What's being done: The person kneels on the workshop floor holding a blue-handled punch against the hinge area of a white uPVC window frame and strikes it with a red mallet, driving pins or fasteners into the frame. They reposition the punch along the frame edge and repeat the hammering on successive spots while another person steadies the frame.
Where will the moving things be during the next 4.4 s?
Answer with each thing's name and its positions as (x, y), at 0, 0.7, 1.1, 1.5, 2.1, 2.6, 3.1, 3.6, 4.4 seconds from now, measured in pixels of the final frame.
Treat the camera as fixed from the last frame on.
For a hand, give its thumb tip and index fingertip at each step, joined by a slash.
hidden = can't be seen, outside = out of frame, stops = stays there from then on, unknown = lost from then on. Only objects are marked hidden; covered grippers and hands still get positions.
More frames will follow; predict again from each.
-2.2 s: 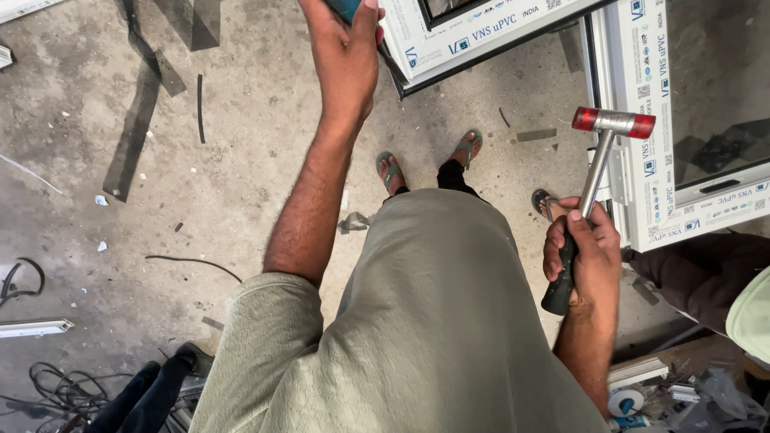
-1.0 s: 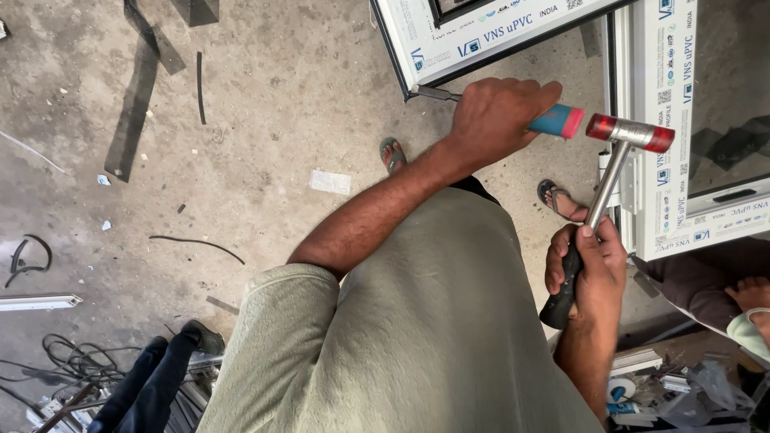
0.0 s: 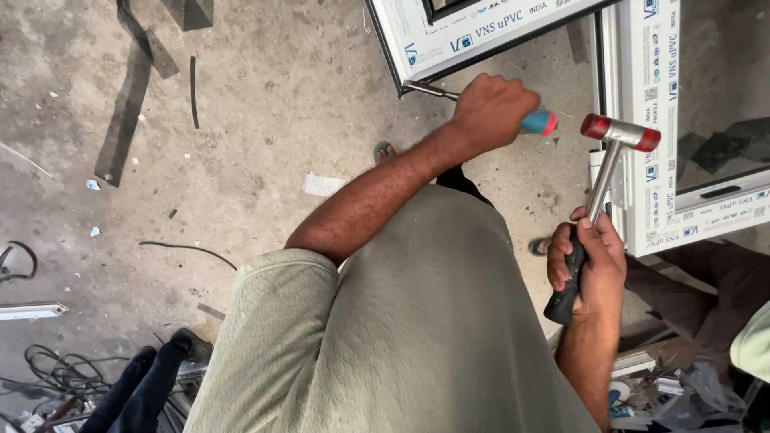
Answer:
chisel with blue and pink handle: (484, 105) (491, 105) (485, 104) (490, 101) (385, 145) (375, 108) (382, 126) (430, 153) (511, 91)
red-faced mallet with black grip: (594, 207) (590, 203) (592, 206) (625, 206) (630, 206) (601, 199) (615, 204) (606, 201) (616, 194)
left hand: (515, 110)/(520, 107) (527, 111)/(536, 101) (517, 113)/(533, 93) (520, 118)/(533, 105) (415, 141)/(423, 129) (403, 115)/(408, 109) (413, 120)/(416, 107) (462, 163)/(467, 143) (537, 103)/(562, 82)
right hand: (584, 220)/(573, 216) (579, 224)/(569, 219) (577, 228)/(567, 223) (605, 228)/(596, 222) (615, 222)/(605, 217) (591, 215)/(581, 212) (597, 218)/(591, 214) (590, 219)/(582, 210) (597, 217)/(585, 202)

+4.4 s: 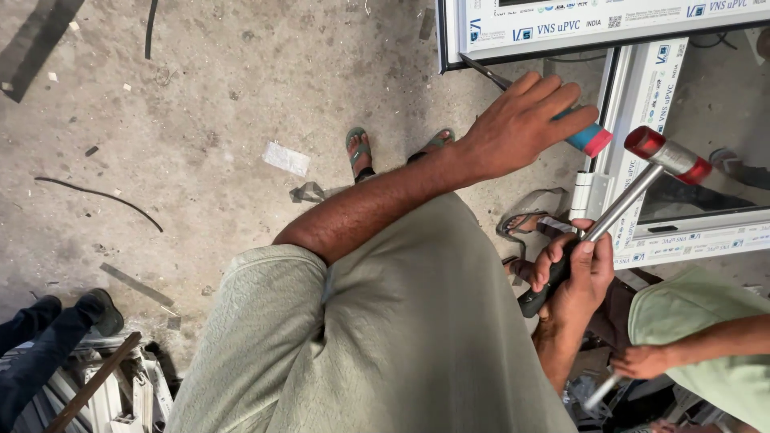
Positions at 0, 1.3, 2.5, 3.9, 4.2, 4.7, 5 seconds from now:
chisel with blue and pink handle: (537, 103) (536, 99) (541, 120) (539, 116) (532, 118) (528, 123) (545, 191)
red-faced mallet with black grip: (608, 221) (653, 267) (619, 241) (599, 247) (609, 252) (587, 249) (603, 254)
left hand: (556, 122)/(589, 108) (541, 109)/(580, 101) (569, 150)/(595, 131) (565, 132)/(582, 131) (564, 131)/(583, 128) (555, 152)/(572, 151) (585, 224)/(594, 191)
right hand: (589, 240)/(576, 224) (570, 253)/(579, 246) (609, 253)/(589, 247) (590, 259)/(579, 254) (591, 264)/(581, 258) (580, 261)/(569, 259) (599, 260)/(589, 258)

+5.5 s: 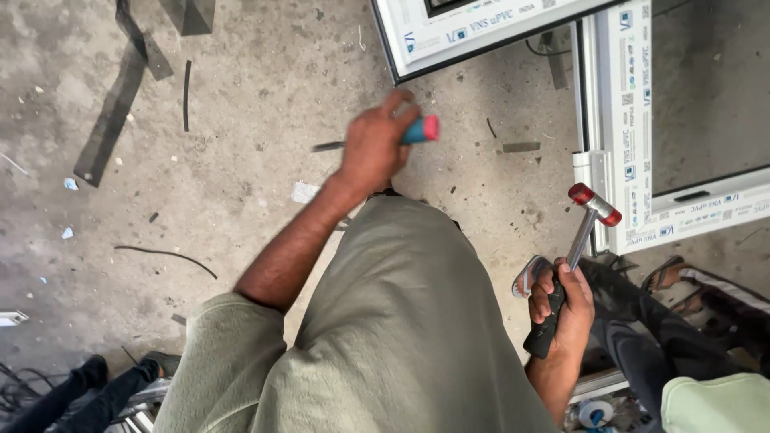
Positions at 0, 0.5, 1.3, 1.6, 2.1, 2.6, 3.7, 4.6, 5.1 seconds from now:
chisel with blue and pink handle: (378, 138) (353, 78) (475, 71) (472, 52) (461, 44) (449, 53) (493, 82) (449, 75) (467, 72)
red-faced mallet with black grip: (573, 261) (561, 256) (543, 218) (532, 204) (534, 168) (523, 197) (547, 213) (509, 218) (490, 225)
left hand: (409, 136)/(423, 116) (369, 79)/(387, 69) (486, 88)/(531, 78) (482, 76)/(529, 56) (476, 62)/(514, 40) (461, 79)/(505, 49) (511, 97)/(542, 86) (467, 96)/(496, 84) (483, 109)/(514, 101)
right hand: (567, 264)/(557, 263) (556, 257)/(548, 256) (548, 232)/(532, 212) (538, 225)/(519, 202) (498, 191)/(505, 179) (481, 222)/(495, 203) (509, 229)/(524, 217) (491, 236)/(497, 219) (469, 242)/(474, 223)

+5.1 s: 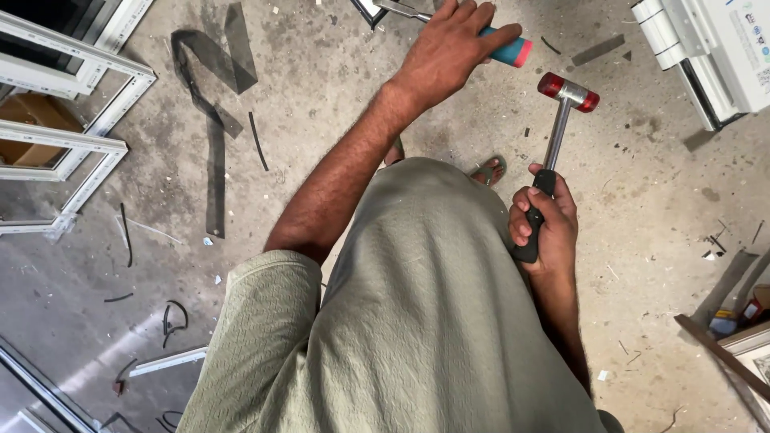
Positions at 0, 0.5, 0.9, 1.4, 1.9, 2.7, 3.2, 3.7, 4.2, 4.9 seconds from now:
chisel with blue and pink handle: (455, 28) (452, 26) (453, 27) (419, 20) (451, 40) (453, 39) (517, 7) (510, 15) (540, 40) (489, 58)
red-faced mallet with black grip: (551, 162) (552, 159) (585, 165) (514, 155) (577, 161) (585, 162) (653, 167) (692, 164) stops
left hand: (490, 51)/(517, 24) (480, 42)/(512, 30) (474, 40)/(511, 26) (455, 36)/(491, 22) (478, 62)/(519, 54) (467, 63)/(509, 42) (526, 36)/(578, 27) (517, 38)/(564, 17) (538, 75)/(584, 73) (493, 107)/(522, 102)
right hand: (533, 189)/(533, 169) (531, 184)/(535, 162) (549, 172)/(556, 155) (517, 186)/(516, 165) (555, 189)/(557, 171) (556, 203)/(556, 175) (623, 196)/(632, 173) (657, 190)/(669, 167) (665, 190)/(676, 167) (664, 183)/(673, 162)

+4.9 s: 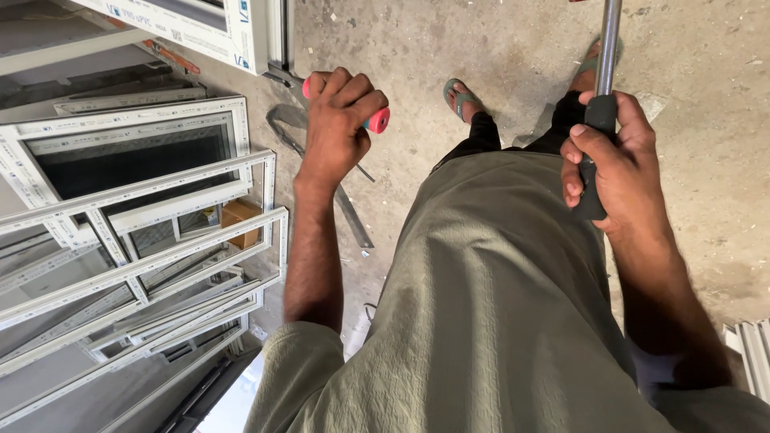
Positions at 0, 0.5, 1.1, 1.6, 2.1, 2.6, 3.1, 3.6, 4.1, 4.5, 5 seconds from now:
chisel with blue and pink handle: (328, 96) (343, 96) (342, 88) (338, 88) (349, 76) (343, 117) (320, 102) (357, 133) (398, 146) (385, 134) (419, 167)
red-faced mallet with black grip: (603, 90) (579, 98) (532, 116) (514, 129) (546, 124) (629, 134) (678, 155) (634, 163) (615, 180) (594, 175) (532, 164)
left hand: (362, 128)/(379, 116) (382, 124)/(396, 114) (378, 110)/(401, 92) (373, 102)/(397, 75) (382, 90)/(405, 64) (365, 99)/(356, 83) (302, 43)/(299, 45) (366, 83)/(365, 82) (426, 142)/(426, 135) (416, 125)/(419, 106) (442, 162)/(445, 148)
right hand: (575, 130)/(582, 101) (558, 137)/(565, 106) (520, 170)/(516, 138) (506, 185)/(498, 153) (506, 188)/(505, 159) (596, 179)/(595, 153) (656, 190)/(653, 165) (620, 196)/(612, 174) (604, 207)/(595, 188) (587, 202)/(579, 184) (524, 193)/(521, 172)

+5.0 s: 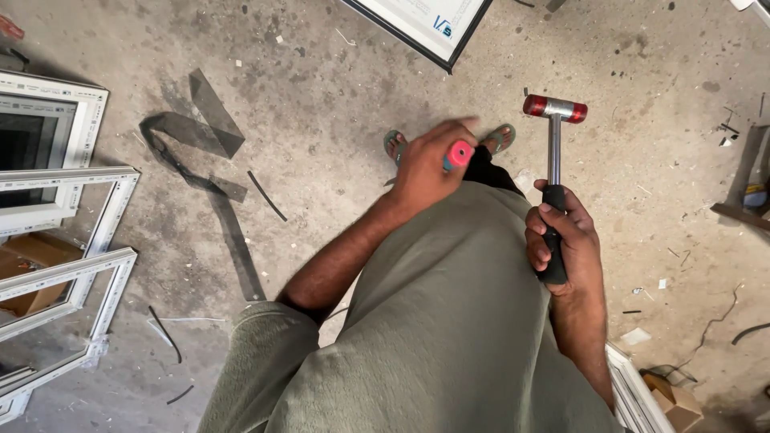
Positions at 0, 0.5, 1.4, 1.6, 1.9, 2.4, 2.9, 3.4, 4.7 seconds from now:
chisel with blue and pink handle: (438, 164) (409, 145) (346, 169) (368, 161) (382, 129) (362, 117) (352, 121) (346, 116) (339, 101)
red-faced mallet with black grip: (555, 180) (530, 164) (481, 121) (453, 93) (472, 61) (469, 77) (463, 87) (447, 91) (456, 108)
left hand: (463, 163)/(472, 150) (426, 142)/(427, 131) (373, 146)/(359, 134) (397, 161)/(398, 134) (410, 137)/(420, 119) (390, 113)/(382, 91) (376, 114)/(365, 102) (369, 111)/(355, 97) (358, 86)/(332, 71)
right hand: (545, 206)/(538, 187) (512, 203)/(515, 175) (473, 177)/(474, 139) (444, 172)/(449, 127) (449, 154)/(470, 110) (449, 162)/(471, 119) (443, 164)/(467, 122) (429, 167)/(459, 128) (428, 175)/(456, 131)

